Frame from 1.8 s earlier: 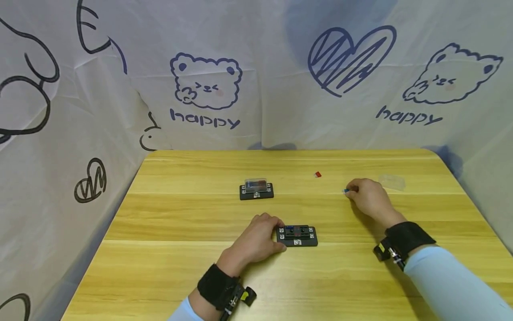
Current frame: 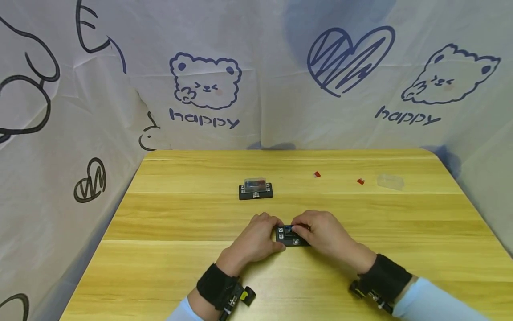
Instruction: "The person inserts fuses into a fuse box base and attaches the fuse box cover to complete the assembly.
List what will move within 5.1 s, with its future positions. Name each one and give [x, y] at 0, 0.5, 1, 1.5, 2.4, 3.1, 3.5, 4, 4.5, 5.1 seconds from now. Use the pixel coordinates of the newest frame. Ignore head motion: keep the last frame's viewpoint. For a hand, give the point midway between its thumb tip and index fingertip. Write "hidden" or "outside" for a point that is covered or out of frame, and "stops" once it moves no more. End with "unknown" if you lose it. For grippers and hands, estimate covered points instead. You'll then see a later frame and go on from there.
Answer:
right hand: [289, 223] [287, 226] [286, 229] [285, 229] [286, 230] [286, 230] [288, 230] [298, 223] [323, 199] [349, 183]

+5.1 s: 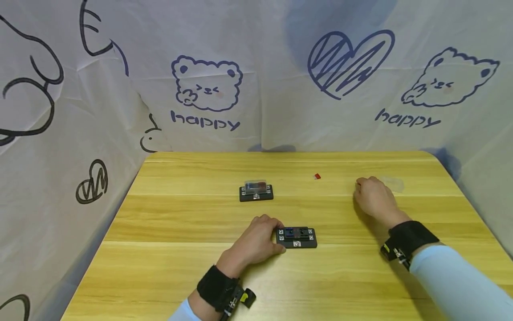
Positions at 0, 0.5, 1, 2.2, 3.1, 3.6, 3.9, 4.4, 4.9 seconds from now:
red blade fuse: [358, 183] [354, 189] [350, 196] [309, 213] [304, 224] stops
right hand: [350, 185] [347, 191] [344, 193] [306, 210] [301, 221] stops

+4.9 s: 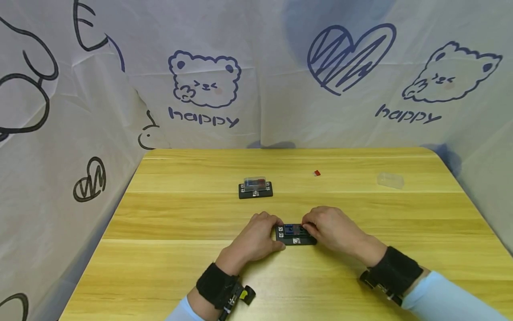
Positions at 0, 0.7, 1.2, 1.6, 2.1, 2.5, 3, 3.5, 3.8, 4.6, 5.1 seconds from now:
right hand: [299, 222] [299, 223] [299, 222] [299, 223] [298, 223] [299, 223] [302, 222] [311, 203] [316, 188] [315, 178] [319, 185]

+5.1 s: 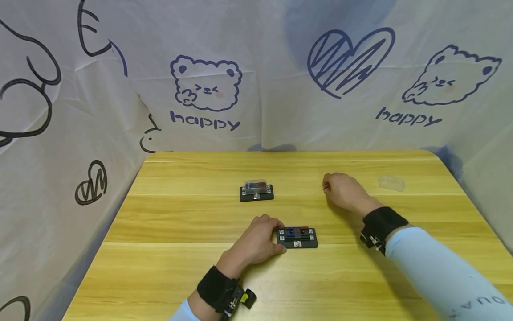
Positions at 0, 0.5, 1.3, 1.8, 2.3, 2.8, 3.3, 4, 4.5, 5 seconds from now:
red blade fuse: hidden hidden [315, 210] [307, 230] [306, 232] stops
right hand: [320, 187] [321, 189] [312, 208] [303, 226] [301, 229] stops

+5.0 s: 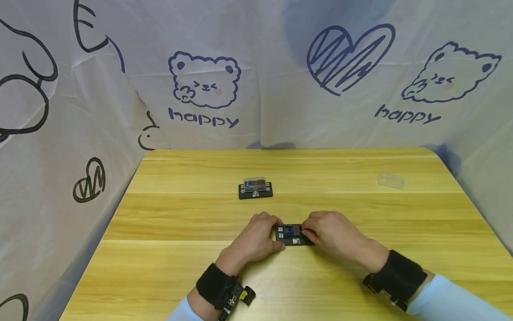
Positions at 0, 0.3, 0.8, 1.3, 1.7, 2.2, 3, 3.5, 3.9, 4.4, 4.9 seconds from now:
clear plastic fuse box cover: [390, 180] [390, 180] [390, 180] [390, 180] [390, 180] [390, 180] [389, 181] [389, 181] [375, 183] [326, 204] [302, 221]
right hand: [299, 228] [299, 228] [300, 229] [300, 228] [302, 228] [314, 219] [378, 177] [384, 180] [370, 182] [324, 199] [300, 218]

